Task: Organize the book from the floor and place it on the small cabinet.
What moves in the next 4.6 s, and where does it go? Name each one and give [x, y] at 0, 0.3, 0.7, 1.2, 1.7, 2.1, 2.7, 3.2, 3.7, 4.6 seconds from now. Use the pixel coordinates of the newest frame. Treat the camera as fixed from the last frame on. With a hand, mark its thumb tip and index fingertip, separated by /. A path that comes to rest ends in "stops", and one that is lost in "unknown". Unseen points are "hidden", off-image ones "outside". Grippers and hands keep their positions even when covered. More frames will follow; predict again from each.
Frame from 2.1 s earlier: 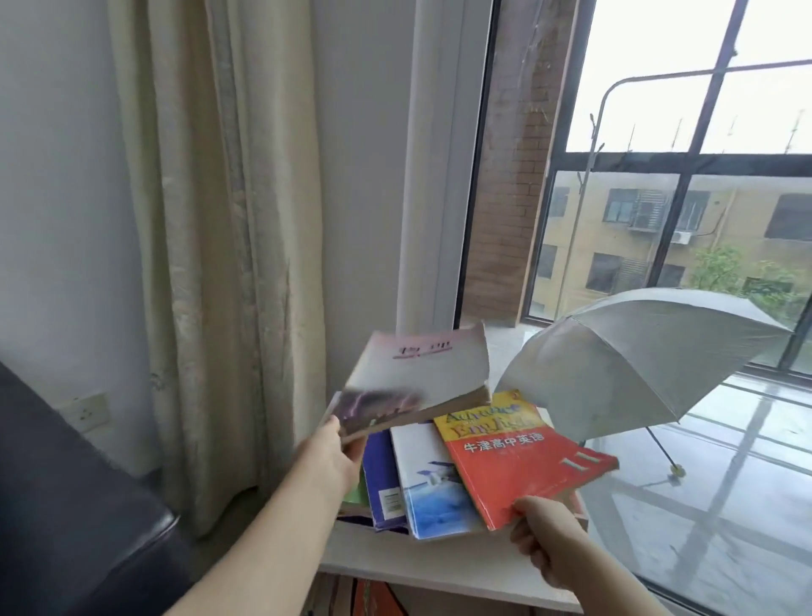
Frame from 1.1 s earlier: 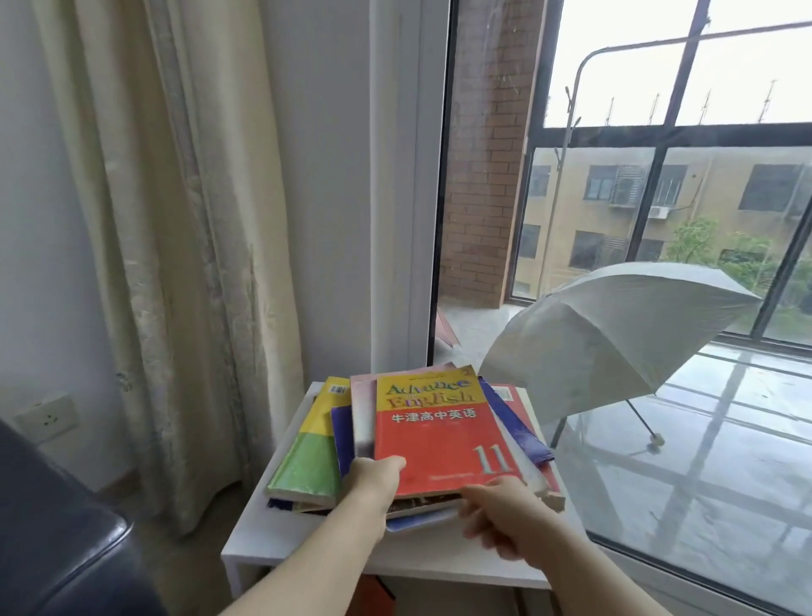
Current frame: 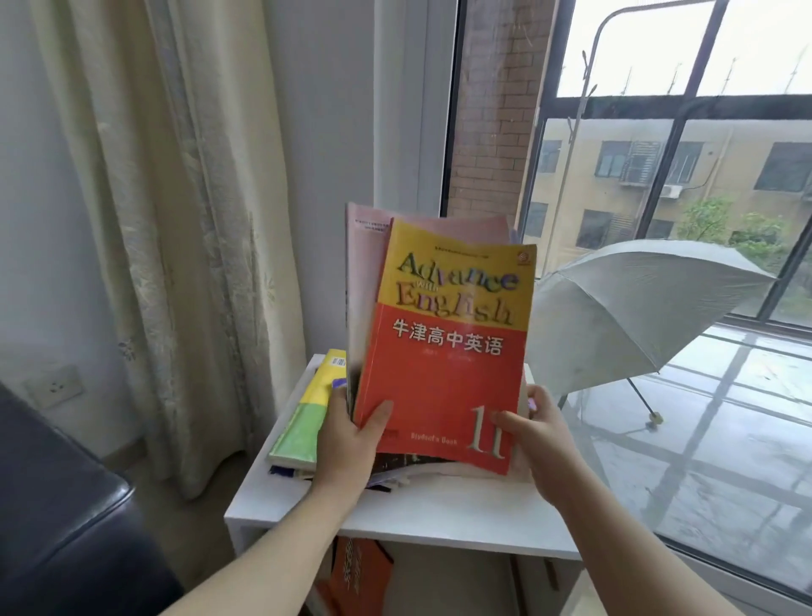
pink physics textbook with lightning cover: [367, 286] [365, 338] [384, 340] [482, 317] [463, 346] [417, 496] [406, 573] [343, 552] [386, 564] [355, 562]
red and yellow English 11 textbook: [447, 345] [461, 417] [472, 430] [457, 438] [434, 483] outside outside outside outside [383, 580]
left hand: [392, 395]/[373, 379] [404, 422]/[381, 393] [433, 417]/[409, 382] [427, 402]/[419, 384] [387, 462]/[381, 433] outside/[350, 597] outside [371, 573]/[368, 593] [418, 601]/[410, 602] [371, 574]/[359, 605]
right hand: [488, 409]/[502, 397] [485, 420]/[506, 389] [514, 392]/[524, 370] [510, 421]/[503, 388] [489, 494]/[482, 443] outside/[452, 597] outside outside outside [371, 615]/[360, 604]

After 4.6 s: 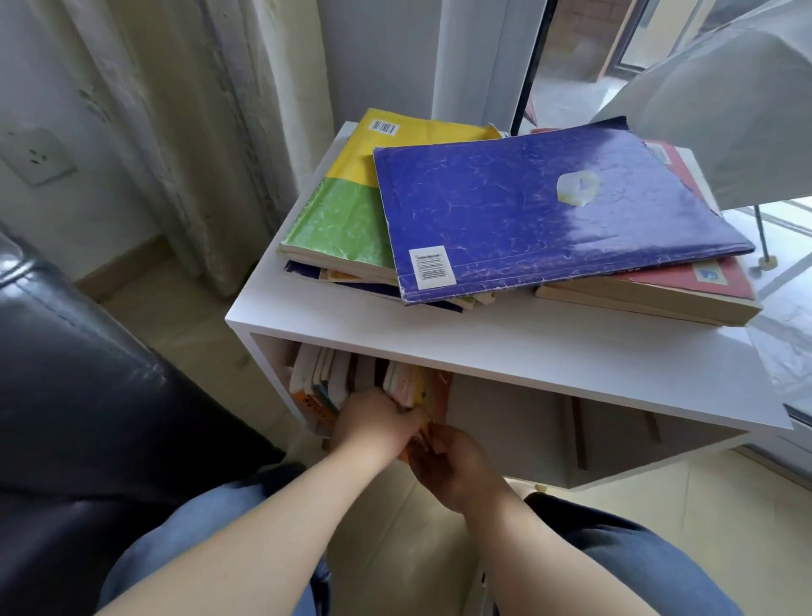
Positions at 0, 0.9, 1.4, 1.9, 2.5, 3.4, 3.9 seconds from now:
pink physics textbook with lightning cover: [401, 382] [371, 378] [372, 379] [400, 394] [440, 417] stops
red and yellow English 11 textbook: [431, 400] [415, 396] [421, 401] [460, 472] [554, 480] stops
dark blue and grey math textbook: [546, 210] [546, 210] [546, 210] [546, 210] [562, 192] [577, 58] [514, 231]
left hand: [422, 400]/[409, 432] [394, 395]/[394, 426] [392, 406]/[388, 432] [413, 385]/[426, 382] [485, 279]/[500, 216] [450, 130]/[484, 145] [357, 233]/[377, 245]
right hand: [418, 432]/[406, 421] [400, 421]/[389, 426] [420, 438]/[415, 449] [457, 403]/[441, 411] [542, 287]/[550, 215] [663, 178]/[774, 126] [657, 218]/[649, 225]

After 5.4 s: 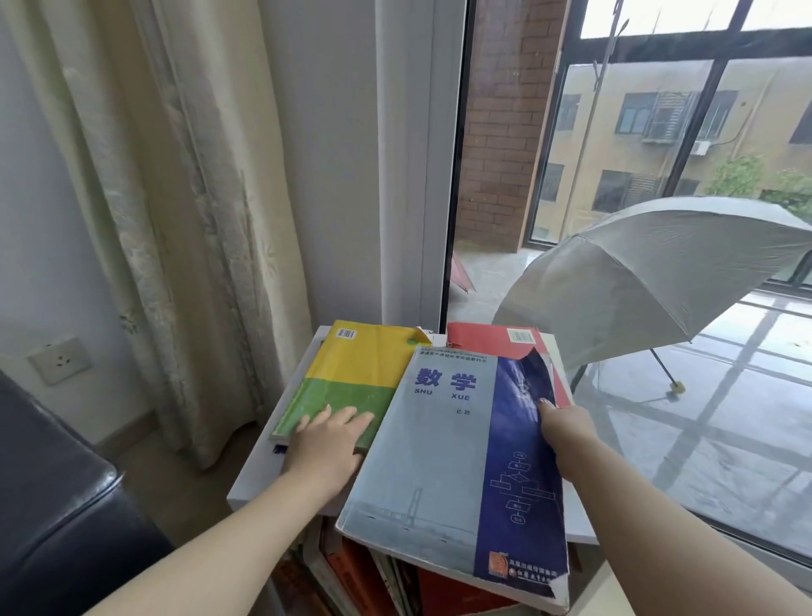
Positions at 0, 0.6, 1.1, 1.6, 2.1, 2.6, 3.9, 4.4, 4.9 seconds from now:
red and yellow English 11 textbook: [457, 597] [457, 597] [457, 597] [457, 597] [457, 597] [457, 597] [469, 554] [466, 565] [465, 564]
dark blue and grey math textbook: [463, 464] [466, 464] [462, 456] [519, 395] [493, 349] [436, 305] [396, 538] [371, 542] outside
green and yellow English 8 textbook: [353, 381] [353, 388] [450, 287] [452, 477] [455, 468] [450, 464] outside outside outside
left hand: [353, 436]/[367, 396] [307, 420]/[289, 399] [395, 323]/[394, 322] [367, 404]/[370, 395] [413, 373]/[425, 332] [385, 409]/[387, 383] outside outside [413, 593]/[398, 591]
right hand: [538, 396]/[546, 416] [538, 400]/[544, 419] [539, 397]/[543, 417] [540, 399]/[541, 415] [493, 414]/[499, 397] [489, 387]/[498, 365] [468, 580]/[466, 574] [423, 593]/[439, 563] [473, 560]/[465, 541]

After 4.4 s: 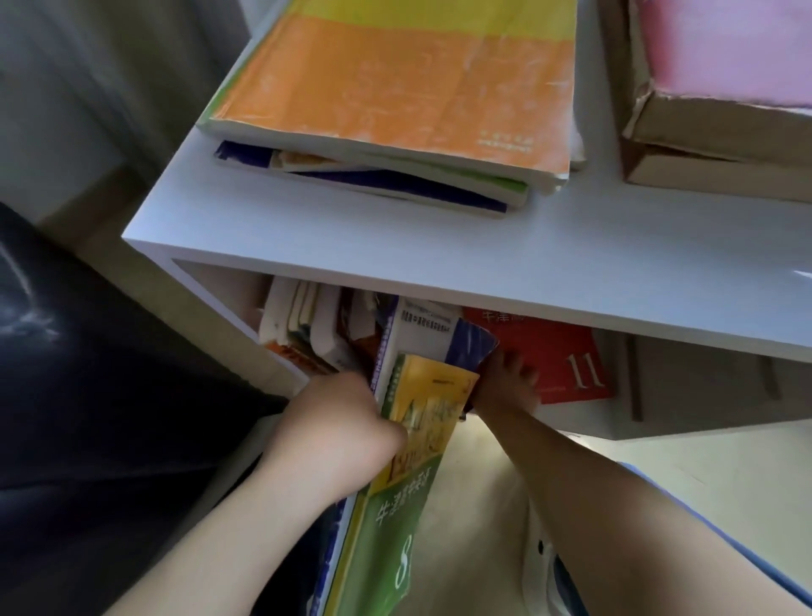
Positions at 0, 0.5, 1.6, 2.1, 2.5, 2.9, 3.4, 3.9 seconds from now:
pink physics textbook with lightning cover: hidden hidden hidden hidden hidden hidden [486, 361] [482, 387]
red and yellow English 11 textbook: [539, 358] [553, 364] [505, 349] hidden hidden hidden hidden hidden
dark blue and grey math textbook: [425, 333] [442, 467] [542, 503] [548, 425] [583, 426] [591, 424] [591, 433] [600, 436]
green and yellow English 8 textbook: [400, 489] [473, 490] [494, 370] [524, 523] hidden hidden hidden hidden
left hand: [399, 422]/[370, 433] [490, 404]/[464, 398] [507, 358]/[495, 365] [472, 381]/[492, 379] [507, 362]/[499, 346] [498, 379]/[481, 359] [479, 380]/[476, 384] [485, 426]/[480, 431]
right hand: [477, 379]/[498, 351] [561, 359]/[550, 335] [500, 445]/[509, 381] [571, 383]/[573, 361] [595, 386]/[602, 366] [598, 381]/[605, 368] [593, 391]/[599, 360] [612, 393]/[613, 372]

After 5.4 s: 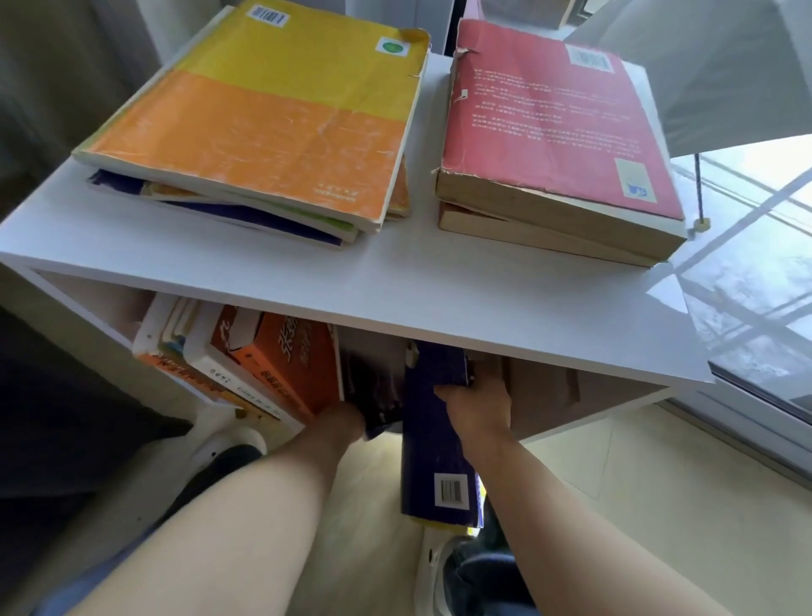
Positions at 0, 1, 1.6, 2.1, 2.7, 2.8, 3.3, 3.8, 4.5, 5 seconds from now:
pink physics textbook with lightning cover: [372, 378] [368, 409] hidden hidden hidden hidden [370, 385] hidden hidden hidden
red and yellow English 11 textbook: hidden hidden [410, 403] [394, 424] [377, 438] [375, 447] [370, 488] [362, 500] [367, 486] [348, 489]
dark blue and grey math textbook: [438, 438] [422, 439] [343, 484] [306, 488] [243, 509] [228, 526] [246, 455] [309, 450] [351, 430] [326, 451]
green and yellow English 8 textbook: hidden hidden [400, 515] [387, 537] [343, 576] [325, 600] [347, 559] hidden hidden hidden
left hand: [356, 406]/[347, 409] [371, 439]/[357, 439] [377, 438]/[352, 426] [357, 430]/[360, 429] [311, 441]/[324, 427] [292, 479]/[308, 440] [296, 488]/[278, 462] [308, 497]/[292, 460] [330, 492]/[328, 445] [304, 492]/[297, 448]
right hand: [437, 383]/[448, 374] [423, 383]/[431, 373] [389, 453]/[374, 440] [418, 421]/[429, 449] [422, 421]/[406, 431] [417, 448]/[412, 433] [405, 510]/[408, 460] [402, 504]/[409, 465] [414, 514]/[418, 485] [411, 507]/[415, 480]

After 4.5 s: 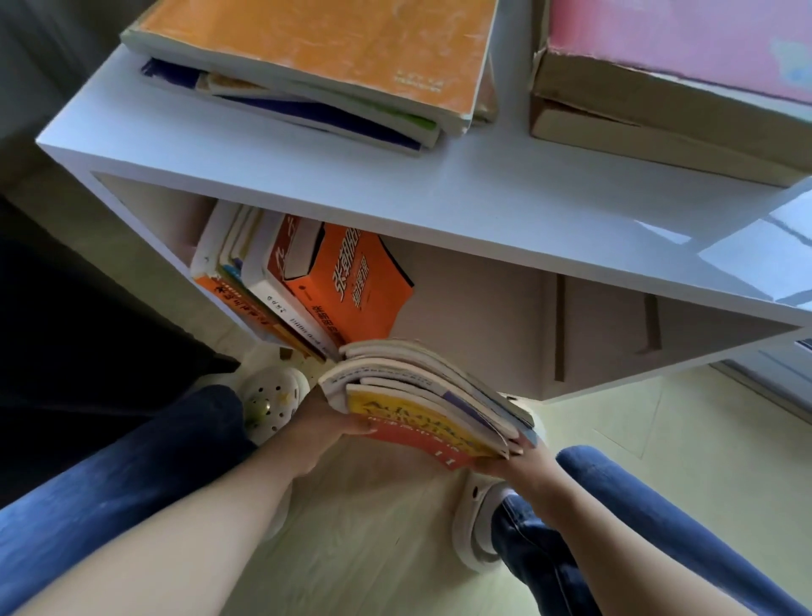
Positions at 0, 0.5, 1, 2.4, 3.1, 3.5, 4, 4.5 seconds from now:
red and yellow English 11 textbook: [416, 428] [397, 430] [409, 421] [437, 410] [422, 364] [456, 356] [408, 304] [386, 299]
dark blue and grey math textbook: [400, 373] [375, 393] [399, 380] [422, 282] [323, 272] [353, 269] [323, 266] [334, 284]
left hand: [379, 431]/[376, 387] [354, 430]/[345, 388] [374, 419]/[373, 377] [391, 402]/[371, 356] [390, 307]/[374, 328] [446, 333]/[430, 355] [400, 306]/[377, 307] [372, 301]/[349, 319]
right hand: [462, 458]/[468, 430] [459, 451]/[463, 426] [460, 425]/[474, 396] [495, 347]/[498, 321] [457, 401]/[454, 446] [484, 366]/[439, 378] [424, 318]/[392, 317] [382, 319]/[348, 331]

